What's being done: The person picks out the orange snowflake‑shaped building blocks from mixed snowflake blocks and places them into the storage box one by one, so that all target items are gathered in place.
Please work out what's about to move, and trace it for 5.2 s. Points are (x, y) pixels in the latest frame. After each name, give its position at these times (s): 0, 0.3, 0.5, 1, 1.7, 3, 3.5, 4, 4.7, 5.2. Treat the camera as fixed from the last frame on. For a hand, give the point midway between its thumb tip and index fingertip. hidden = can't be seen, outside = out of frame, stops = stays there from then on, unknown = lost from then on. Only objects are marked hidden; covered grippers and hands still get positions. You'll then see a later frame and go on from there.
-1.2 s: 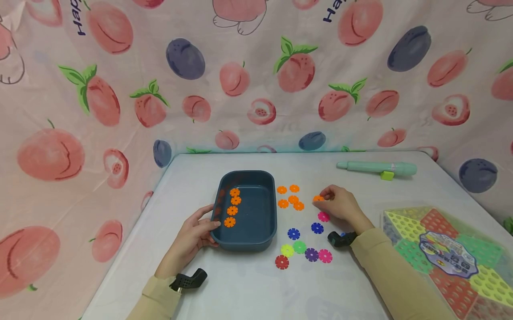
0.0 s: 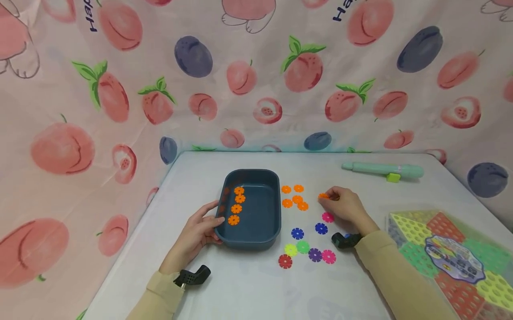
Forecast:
orange snowflake block: (324, 196) (314, 195) (302, 189) (259, 193) (239, 200) (229, 235) stops
right hand: (323, 200) (314, 197) (301, 191) (258, 192) (238, 202) (229, 230) (229, 230) (228, 218) (254, 192) (282, 188)

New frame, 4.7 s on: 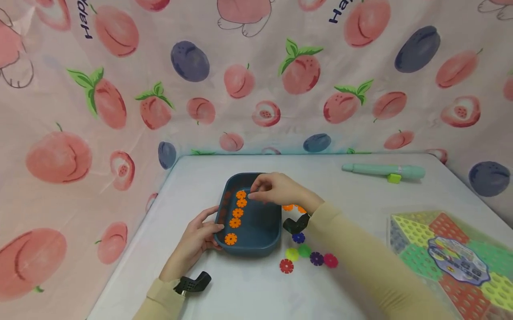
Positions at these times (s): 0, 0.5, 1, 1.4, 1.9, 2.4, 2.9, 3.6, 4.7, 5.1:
orange snowflake block: (302, 209) (302, 209) (302, 209) (303, 208) (301, 208) (304, 209) (305, 210) (307, 208) (306, 205) (294, 192)
right hand: (253, 196) (281, 192) (305, 203) (309, 209) (305, 210) (308, 212) (309, 211) (311, 207) (310, 202) (297, 192)

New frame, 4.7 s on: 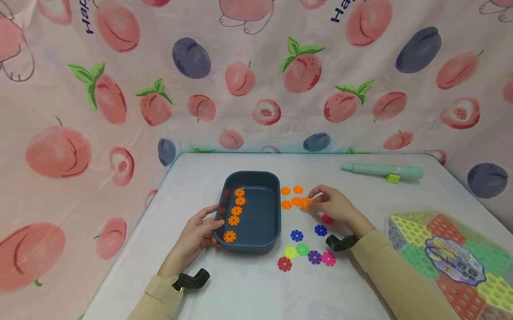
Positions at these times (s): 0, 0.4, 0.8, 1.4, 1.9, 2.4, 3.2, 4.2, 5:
orange snowflake block: (305, 204) (293, 191) (276, 178) (257, 181) (250, 192) stops
right hand: (309, 201) (296, 191) (277, 176) (257, 179) (255, 190) (257, 189) (250, 189) (262, 183) (300, 198)

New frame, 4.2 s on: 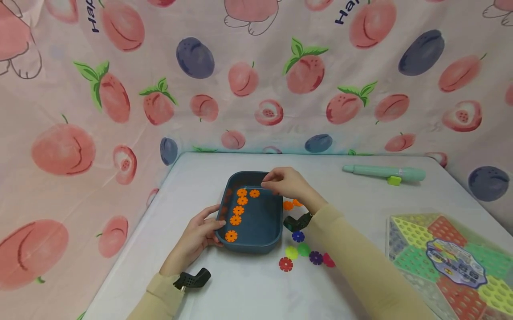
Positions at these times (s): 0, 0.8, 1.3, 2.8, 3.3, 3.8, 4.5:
right hand: (264, 184) (302, 199) (303, 201) stops

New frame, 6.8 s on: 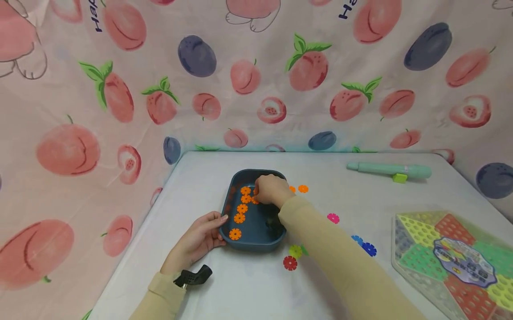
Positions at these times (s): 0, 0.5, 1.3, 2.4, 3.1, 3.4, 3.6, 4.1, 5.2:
orange snowflake block: (303, 188) (303, 188) (303, 188) (305, 192) (304, 195) (304, 195) (304, 196) (304, 198) (306, 201)
right hand: (257, 197) (255, 195) (293, 176) (306, 195) (306, 196) (306, 196) (304, 195) (305, 199) (307, 201)

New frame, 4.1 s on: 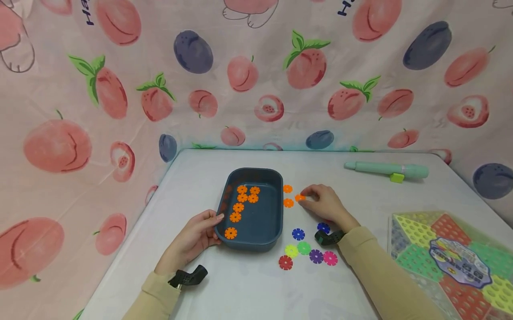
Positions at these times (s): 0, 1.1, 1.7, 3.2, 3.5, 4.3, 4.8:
orange snowflake block: (301, 197) (303, 201) (295, 193) (251, 206) stops
right hand: (302, 198) (304, 201) (296, 191) (251, 205) (251, 205) (247, 205) (250, 195)

